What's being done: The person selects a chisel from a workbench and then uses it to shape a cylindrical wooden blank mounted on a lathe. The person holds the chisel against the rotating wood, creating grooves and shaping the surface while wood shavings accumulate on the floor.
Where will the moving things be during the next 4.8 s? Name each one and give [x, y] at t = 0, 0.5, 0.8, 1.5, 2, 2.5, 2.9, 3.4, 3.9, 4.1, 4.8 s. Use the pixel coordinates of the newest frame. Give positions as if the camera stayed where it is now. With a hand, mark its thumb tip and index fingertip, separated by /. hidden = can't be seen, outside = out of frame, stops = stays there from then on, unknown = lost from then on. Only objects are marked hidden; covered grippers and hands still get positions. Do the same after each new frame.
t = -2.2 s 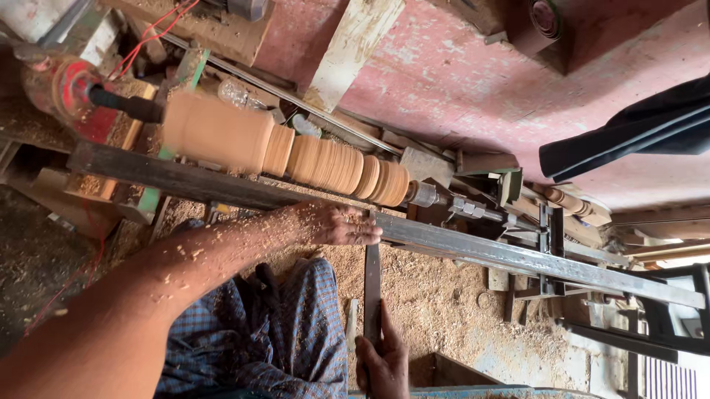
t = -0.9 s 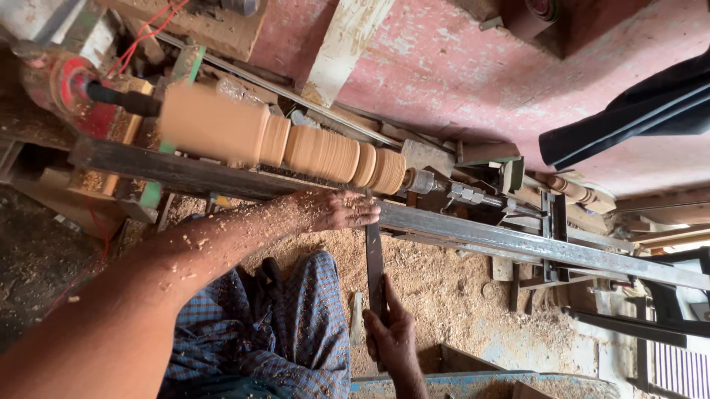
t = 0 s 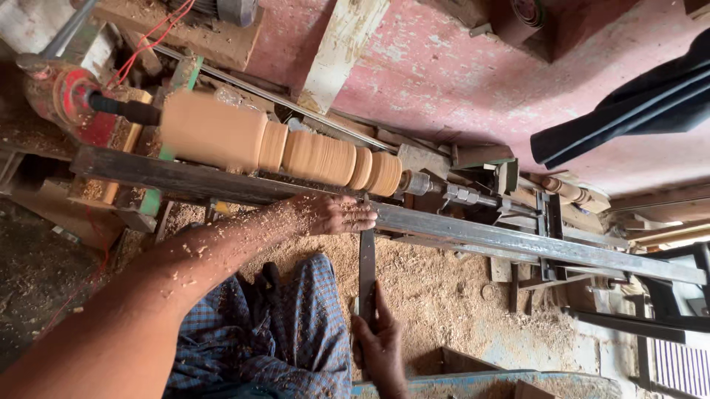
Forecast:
flat steel chisel: [367, 279] [365, 280] [362, 281] [366, 279] [360, 278] [361, 279] [366, 274] [380, 270] [375, 276] [357, 275] [375, 277]
left hand: [348, 220]/[375, 218] [344, 220]/[372, 217] [347, 222]/[375, 220] [343, 223]/[372, 218] [348, 219]/[371, 217] [339, 196]/[364, 203] [346, 179]/[370, 198] [351, 211]/[377, 213] [352, 224]/[376, 216] [351, 225]/[375, 216] [353, 215]/[378, 216]
right hand: [354, 320]/[376, 284] [355, 314]/[375, 280] [351, 319]/[374, 283] [355, 312]/[375, 279] [345, 312]/[368, 281] [346, 307]/[369, 278] [354, 309]/[376, 278] [376, 304]/[392, 270] [365, 312]/[385, 279] [338, 311]/[365, 280] [369, 313]/[388, 284]

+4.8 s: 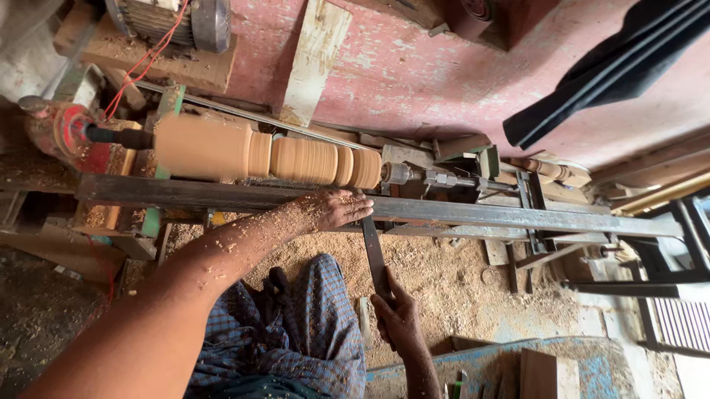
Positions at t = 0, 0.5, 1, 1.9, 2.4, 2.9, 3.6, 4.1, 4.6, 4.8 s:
flat steel chisel: [376, 266] [352, 266] [367, 265] [382, 259] [370, 264] [365, 263] [382, 265] [364, 266] [363, 266] [369, 266]
right hand: [374, 299]/[388, 270] [338, 297]/[361, 271] [355, 298]/[371, 272] [384, 296]/[393, 267] [361, 295]/[377, 271] [352, 294]/[369, 269] [381, 298]/[391, 269] [355, 296]/[371, 272] [352, 296]/[372, 272] [358, 300]/[375, 276]

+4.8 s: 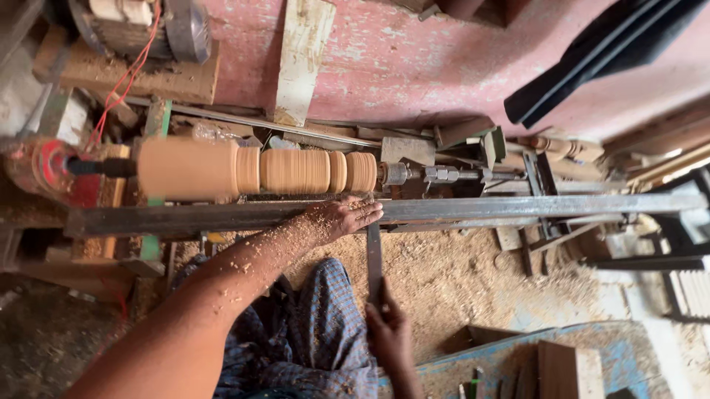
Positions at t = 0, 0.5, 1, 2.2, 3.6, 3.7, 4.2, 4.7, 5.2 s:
flat steel chisel: [374, 270] [377, 270] [387, 268] [395, 265] [405, 266] [403, 265] [374, 272] [407, 261] [372, 270]
left hand: [351, 215]/[379, 212] [353, 216]/[380, 208] [355, 217]/[376, 206] [354, 213]/[380, 208] [359, 212]/[385, 206] [360, 212]/[385, 206] [358, 211]/[386, 206] [366, 210]/[388, 204] [359, 208]/[386, 203]
right hand: [365, 307]/[381, 280] [372, 306]/[384, 278] [390, 301]/[398, 270] [399, 300]/[409, 271] [408, 295]/[411, 265] [408, 297]/[411, 267] [363, 303]/[377, 277] [414, 293]/[416, 263] [362, 301]/[379, 274]

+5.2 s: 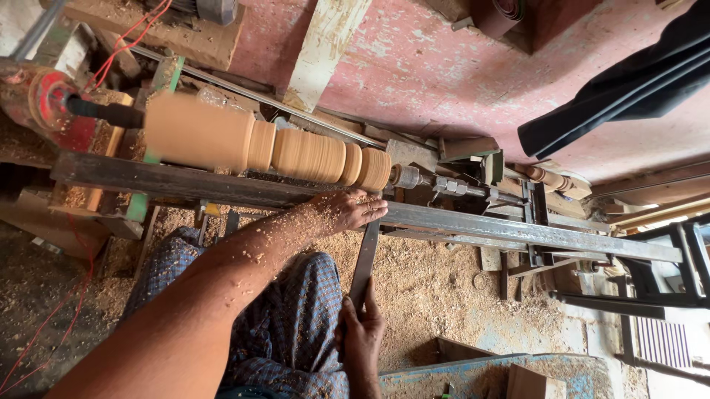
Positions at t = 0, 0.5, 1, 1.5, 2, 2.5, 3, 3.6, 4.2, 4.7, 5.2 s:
flat steel chisel: [362, 274] [391, 272] [362, 273] [371, 273] [393, 268] [368, 270] [347, 276] [325, 268] [319, 265] [307, 265] [301, 262]
left hand: [361, 209]/[389, 209] [366, 211]/[390, 210] [363, 214]/[388, 210] [366, 212]/[388, 209] [366, 210]/[390, 207] [369, 211]/[388, 207] [332, 213]/[352, 213] [310, 209]/[336, 207] [305, 205]/[333, 207] stops
right hand: [346, 304]/[368, 280] [389, 307]/[399, 278] [343, 301]/[365, 277] [361, 308]/[376, 281] [395, 305]/[403, 274] [352, 305]/[372, 280] [340, 310]/[355, 281] [311, 307]/[332, 277] [307, 308]/[328, 277] [284, 302]/[313, 277] [277, 296]/[308, 273]

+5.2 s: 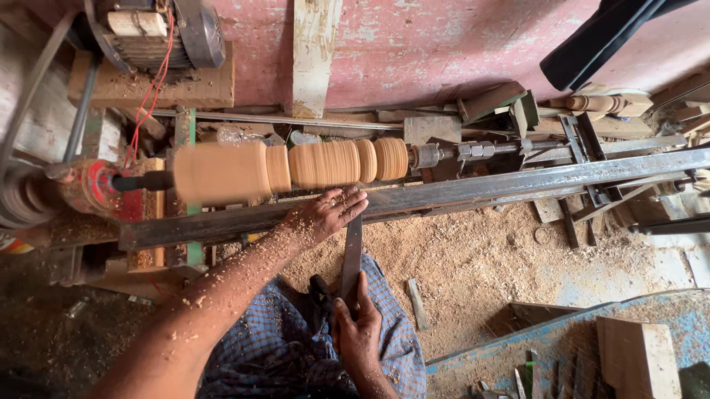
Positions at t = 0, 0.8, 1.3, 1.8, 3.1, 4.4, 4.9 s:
flat steel chisel: [351, 266] [353, 265] [352, 270] [359, 272] [373, 266] [376, 267] [393, 262]
left hand: [340, 215]/[366, 203] [342, 218]/[364, 212] [343, 221]/[369, 209] [346, 221]/[368, 213] [351, 214]/[375, 204] [359, 214]/[383, 206] [360, 213]/[384, 205]
right hand: [338, 303]/[361, 274] [346, 310]/[368, 279] [340, 303]/[363, 274] [350, 312]/[371, 280] [368, 301]/[386, 271] [369, 304]/[388, 273] [396, 301]/[404, 267]

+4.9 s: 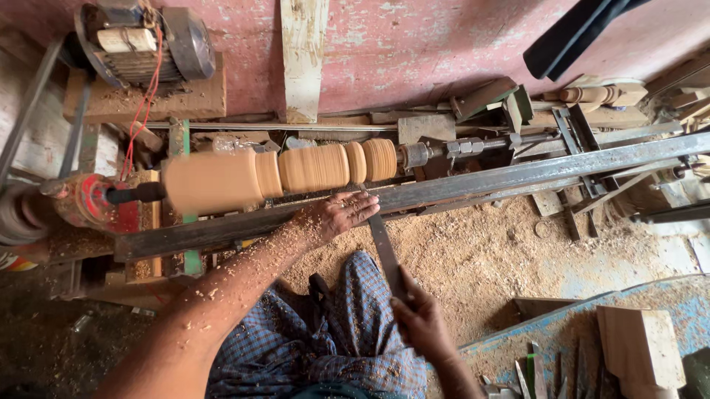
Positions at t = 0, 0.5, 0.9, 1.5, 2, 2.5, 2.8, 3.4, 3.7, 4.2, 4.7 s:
flat steel chisel: [389, 264] [378, 266] [409, 259] [381, 261] [379, 262] [380, 259] [374, 262] [389, 254] [363, 268] [389, 268] outside
left hand: [356, 216]/[379, 208] [348, 213]/[379, 207] [353, 213]/[382, 205] [354, 208]/[373, 199] [354, 212]/[373, 201] [351, 203]/[374, 202] [353, 207]/[369, 203] [348, 208]/[366, 202] [346, 213]/[365, 208] [348, 215]/[368, 201] [302, 296]/[296, 281]
right hand: [393, 303]/[401, 269] [375, 308]/[388, 275] [418, 295]/[420, 261] [381, 297]/[394, 264] [375, 298]/[389, 266] [377, 299]/[391, 265] [371, 303]/[384, 268] [399, 291]/[400, 256] [356, 310]/[371, 275] [394, 310]/[402, 273] outside

